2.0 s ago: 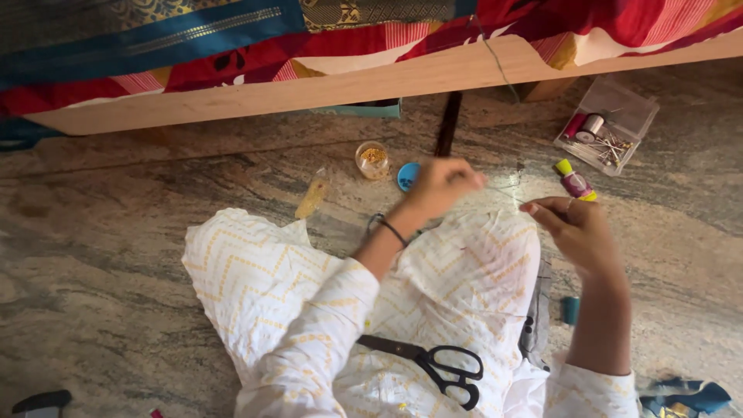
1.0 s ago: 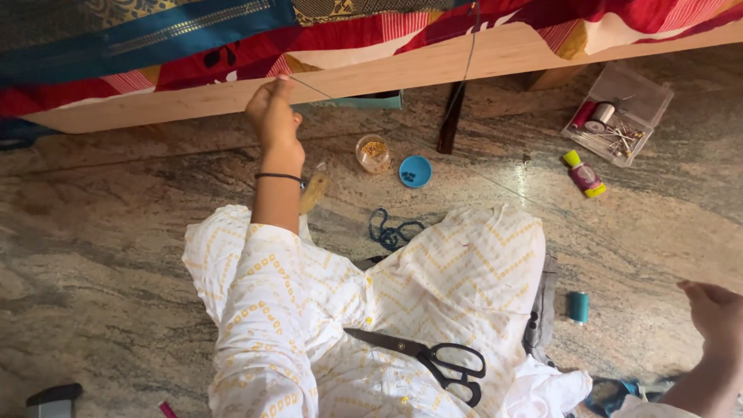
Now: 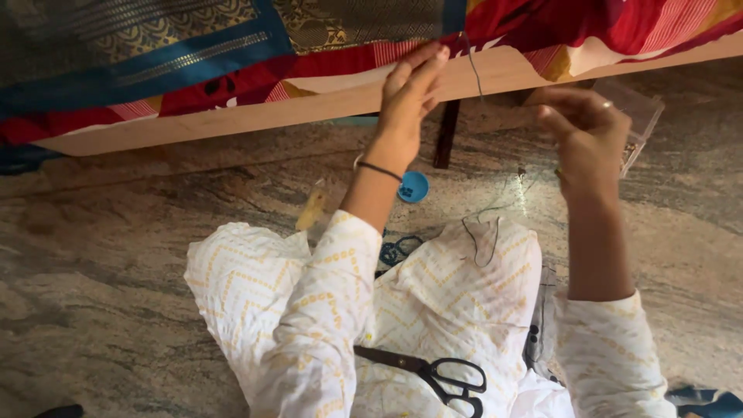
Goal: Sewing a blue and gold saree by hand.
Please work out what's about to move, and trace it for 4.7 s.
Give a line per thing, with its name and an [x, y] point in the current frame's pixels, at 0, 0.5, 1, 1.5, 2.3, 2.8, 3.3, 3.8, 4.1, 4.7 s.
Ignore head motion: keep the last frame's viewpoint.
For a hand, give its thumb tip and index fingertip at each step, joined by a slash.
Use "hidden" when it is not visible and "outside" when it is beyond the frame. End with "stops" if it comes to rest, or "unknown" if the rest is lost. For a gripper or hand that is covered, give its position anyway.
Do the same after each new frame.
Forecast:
needle with blue thread: [482, 232] [458, 204] [460, 197] stops
left hand: [442, 62]/[438, 61] [454, 52]/[460, 56] [463, 55]/[465, 60] [466, 55]/[467, 61] [461, 55]/[463, 58] [456, 51]/[463, 52] [456, 54]/[460, 57] [457, 54]/[456, 58] [457, 56]/[454, 67] [453, 58]/[456, 68]
right hand: [544, 111]/[549, 96] [524, 50]/[504, 40] [524, 51]/[495, 35] [523, 57]/[497, 35] [504, 67]/[484, 46] [500, 53]/[483, 46] [503, 60]/[485, 50] [487, 66]/[475, 45] [489, 74]/[476, 50] [494, 64]/[477, 51]

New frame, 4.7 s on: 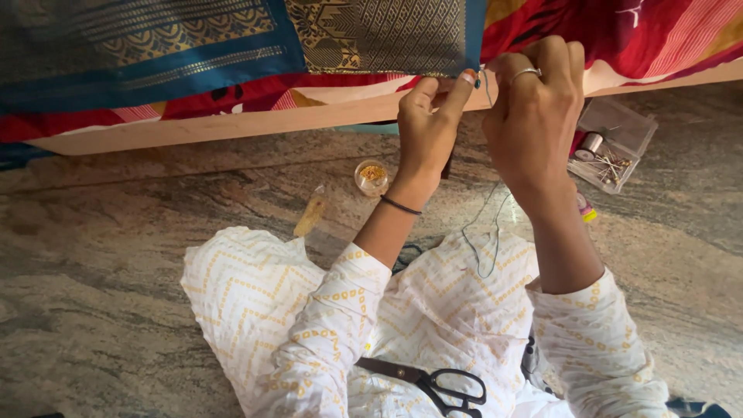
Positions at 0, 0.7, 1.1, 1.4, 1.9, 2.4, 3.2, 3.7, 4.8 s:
needle with blue thread: [474, 223] [472, 221] [472, 222] [472, 221] [475, 224] [471, 222] [469, 224] [467, 224] [514, 210]
left hand: [470, 76]/[470, 86] [478, 73]/[474, 81] [470, 74]/[473, 79] [467, 73]/[471, 79] [474, 73]/[474, 77] [474, 74]/[473, 76] [473, 75]/[474, 76] [474, 76]/[473, 77] [432, 157]/[430, 156]
right hand: [513, 87]/[497, 73] [513, 80]/[502, 71] [510, 80]/[498, 71] [509, 78]/[502, 69] [519, 77]/[506, 68] [521, 83]/[506, 68] [516, 81]/[506, 63] [516, 83]/[505, 68] [496, 274]/[495, 289]

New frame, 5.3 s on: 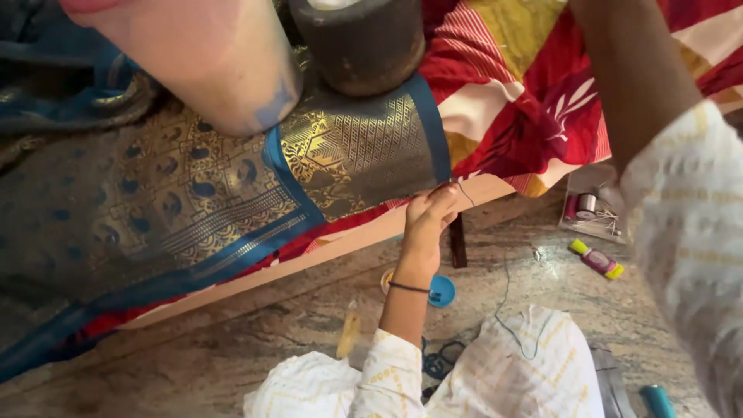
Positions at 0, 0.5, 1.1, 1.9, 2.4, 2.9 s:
needle with blue thread: hidden hidden [479, 315] [476, 292] stops

